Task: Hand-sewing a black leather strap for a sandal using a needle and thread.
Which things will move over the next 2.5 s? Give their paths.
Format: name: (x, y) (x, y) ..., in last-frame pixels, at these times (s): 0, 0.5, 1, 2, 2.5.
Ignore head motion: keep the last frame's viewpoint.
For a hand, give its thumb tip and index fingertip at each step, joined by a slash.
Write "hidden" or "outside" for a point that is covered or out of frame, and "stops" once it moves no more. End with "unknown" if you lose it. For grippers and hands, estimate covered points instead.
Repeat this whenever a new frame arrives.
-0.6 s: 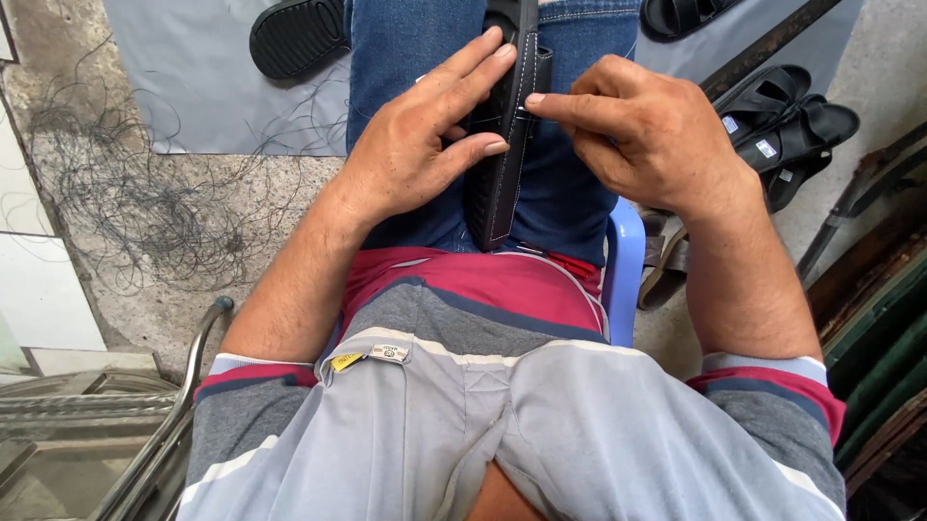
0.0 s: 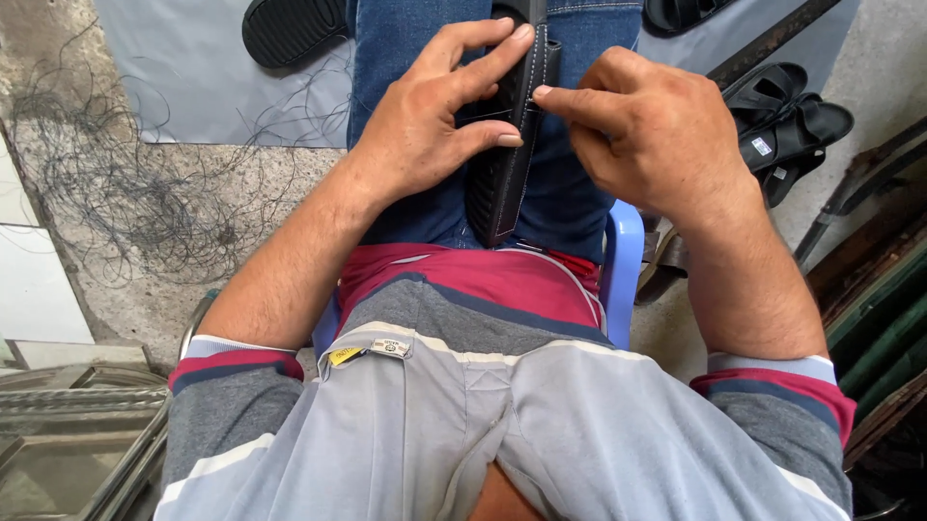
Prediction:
sewing awl needle: (530, 104) (521, 96) (521, 96) (645, 92) (556, 96)
sewing thread: (492, 116) (485, 115) (483, 128) (579, 98) (549, 107)
left hand: (521, 137)/(525, 40) (526, 141)/(523, 36) (447, 156)/(456, 152) (525, 122)/(550, 50) (535, 99)/(540, 94)
right hand: (580, 112)/(540, 91) (547, 97)/(542, 92) (563, 107)/(534, 73) (675, 97)/(649, 42) (566, 108)/(569, 76)

